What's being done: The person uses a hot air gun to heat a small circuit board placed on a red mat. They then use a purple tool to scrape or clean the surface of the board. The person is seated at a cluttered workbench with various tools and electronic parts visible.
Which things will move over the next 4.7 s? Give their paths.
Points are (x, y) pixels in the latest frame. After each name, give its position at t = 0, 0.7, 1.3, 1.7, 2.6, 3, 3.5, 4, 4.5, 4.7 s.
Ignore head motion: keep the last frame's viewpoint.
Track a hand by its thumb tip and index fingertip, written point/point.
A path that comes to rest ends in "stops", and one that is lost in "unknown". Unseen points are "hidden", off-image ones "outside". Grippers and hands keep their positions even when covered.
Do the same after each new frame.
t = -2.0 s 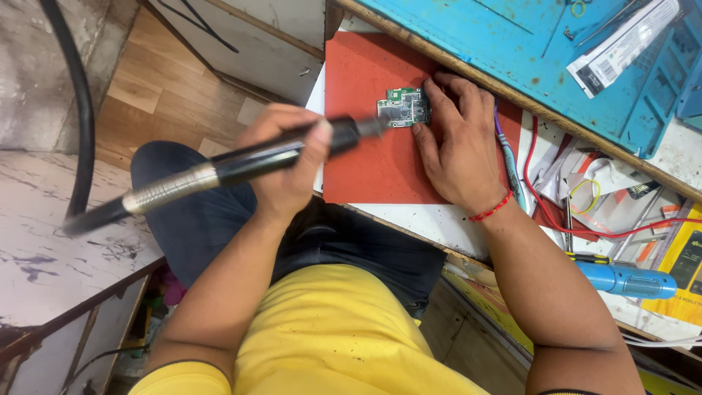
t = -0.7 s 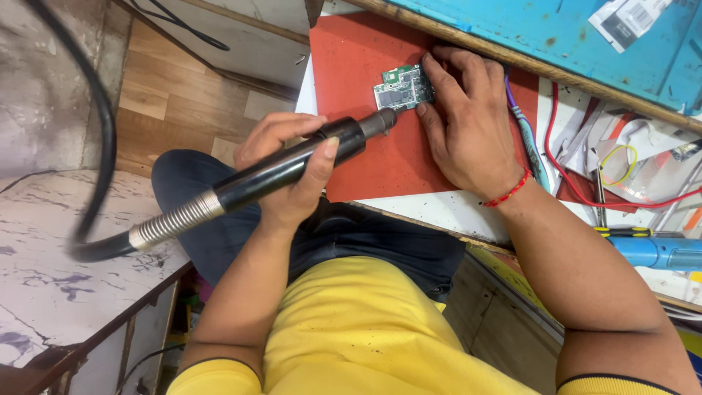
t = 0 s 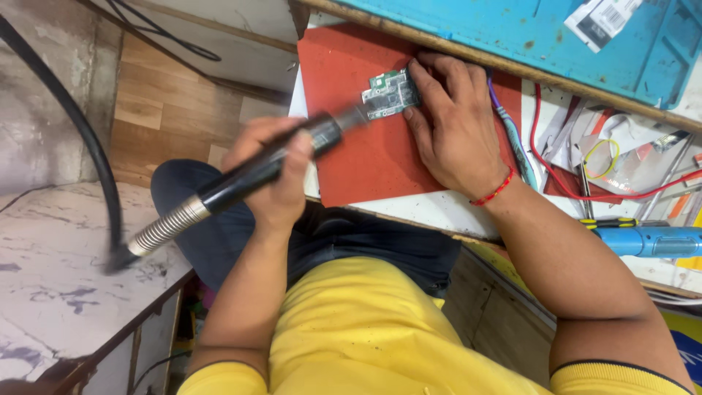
small green circuit board: (389, 94) (389, 94) (389, 94) (389, 94) (402, 84) (396, 91) stops
left hand: (298, 136)/(288, 124) (297, 147)/(285, 135) (276, 148)/(273, 126) (287, 150)/(284, 125) (288, 144)/(280, 130) (281, 141)/(271, 127) (288, 146)/(278, 130) (296, 144)/(286, 127) stops
right hand: (411, 114)/(413, 67) (408, 120)/(409, 74) (407, 120)/(409, 72) (406, 123)/(409, 75) (431, 92)/(431, 89) (420, 97)/(438, 94) (444, 92)/(450, 112) (436, 101)/(452, 124) (441, 111)/(448, 125) (434, 118)/(459, 131)

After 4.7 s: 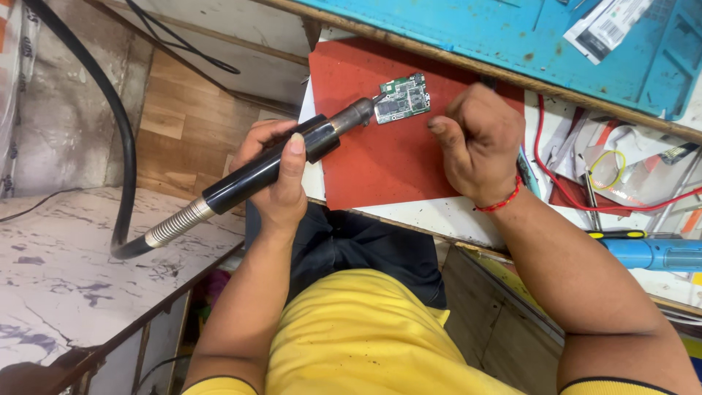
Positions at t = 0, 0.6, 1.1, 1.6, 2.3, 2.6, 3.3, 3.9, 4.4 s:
small green circuit board: (401, 99) (402, 103) (394, 99) (393, 104) (397, 100) (394, 105) (394, 107) (392, 105) (388, 112)
right hand: (432, 120)/(458, 133) (420, 124)/(413, 68) (408, 124)/(403, 76) (406, 124)/(401, 79) (408, 125)/(403, 78) (407, 127)/(401, 79) (404, 128)/(399, 78) (405, 127)/(399, 80) (417, 133)/(389, 90)

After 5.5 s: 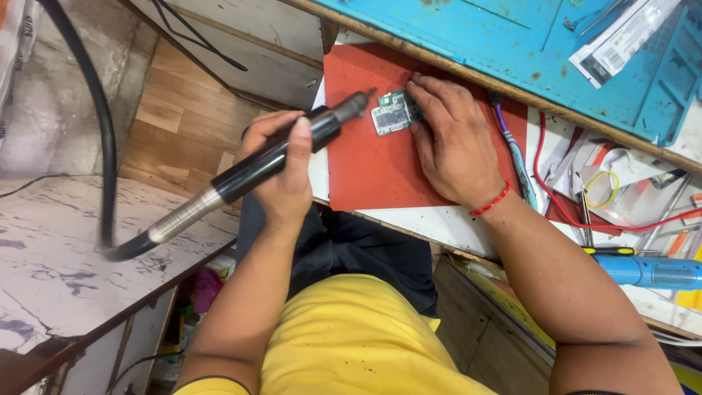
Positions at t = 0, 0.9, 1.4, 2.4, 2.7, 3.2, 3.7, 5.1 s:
left hand: (307, 130)/(298, 122) (297, 129)/(290, 118) (309, 137)/(300, 128) (327, 137)/(319, 128) (324, 136)/(319, 128) (322, 137)/(317, 129) (313, 136)/(308, 128) (291, 134)/(286, 131)
right hand: (413, 125)/(409, 83) (411, 123)/(410, 85) (416, 136)/(418, 111) (575, 182)/(606, 159) (578, 202)/(613, 179) (608, 241)/(654, 226) (588, 209)/(647, 187) (600, 242)/(612, 236)

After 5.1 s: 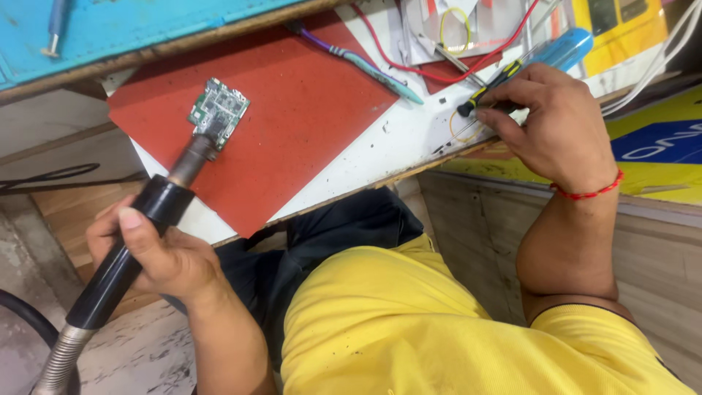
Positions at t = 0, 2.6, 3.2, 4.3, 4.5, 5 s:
small green circuit board: (218, 112) (209, 125) hidden (232, 81) (229, 81) (217, 78)
right hand: (486, 113)/(492, 101) (225, 130)/(188, 90) (270, 85)/(275, 80) (255, 92)/(263, 77) (254, 92)/(262, 76) (248, 92)/(250, 78)

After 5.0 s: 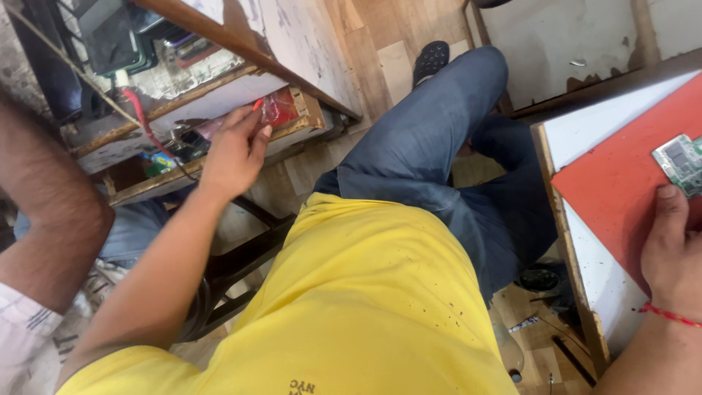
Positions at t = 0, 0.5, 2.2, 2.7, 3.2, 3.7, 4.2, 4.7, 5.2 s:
small green circuit board: (682, 163) (689, 167) (655, 196) (655, 196) (655, 196) (676, 204) (670, 208) (672, 213) (668, 217)
purple and teal toothbrush: outside outside outside outside (630, 293) (605, 239) (614, 252) (635, 234) (637, 274)
white wooden drawer: (214, 159) (214, 159) (214, 159) (243, 142) (318, 126) stops
red plastic packet: (272, 110) (274, 110) (255, 127) hidden hidden hidden hidden hidden hidden
left hand: (267, 128)/(259, 111) (260, 116)/(263, 107) (285, 167)/(294, 163) (266, 147)/(274, 137) (378, 189)/(385, 173) (652, 211)/(699, 179) (648, 207)/(679, 178) (631, 215)/(694, 167) (632, 209)/(648, 186)
right hand: (663, 192)/(666, 189) (676, 190)/(669, 179) outside outside (663, 351)/(701, 305) (640, 301)/(672, 251) (651, 295)/(686, 247) (648, 279)/(674, 228) (644, 303)/(684, 261)

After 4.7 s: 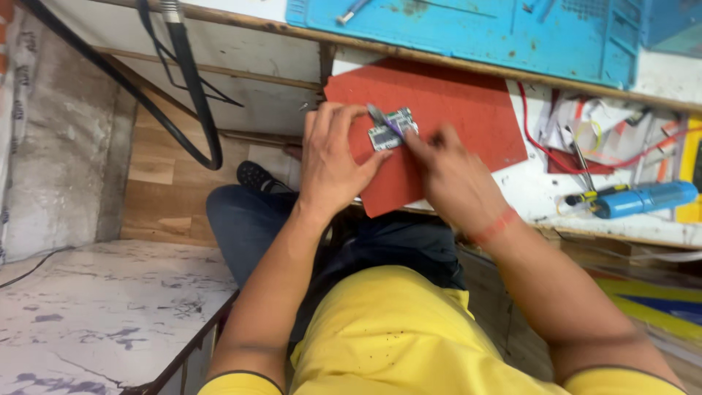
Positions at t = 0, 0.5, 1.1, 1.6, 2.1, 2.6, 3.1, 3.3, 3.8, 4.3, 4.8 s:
purple and teal toothbrush: (407, 137) (436, 148) (404, 161) (426, 128) (409, 163) (421, 141) (411, 161) (417, 149) (417, 152) (437, 138) (425, 167)
left hand: (384, 157)/(362, 118) (380, 156)/(366, 143) (377, 161)/(363, 126) (379, 162)/(365, 127) (375, 163)/(367, 126) (382, 164)/(373, 119) (389, 150)/(376, 118) (390, 150)/(378, 129) (389, 157)/(385, 148) (392, 161)/(378, 142) (392, 162)/(382, 125)
right hand: (431, 169)/(402, 138) (448, 175)/(426, 141) (434, 165)/(404, 138) (447, 169)/(419, 143) (427, 180)/(409, 149) (440, 178)/(414, 145) (448, 174)/(421, 141) (446, 165)/(420, 134) (449, 167)/(423, 136) (452, 173)/(429, 142) (449, 188)/(424, 155)

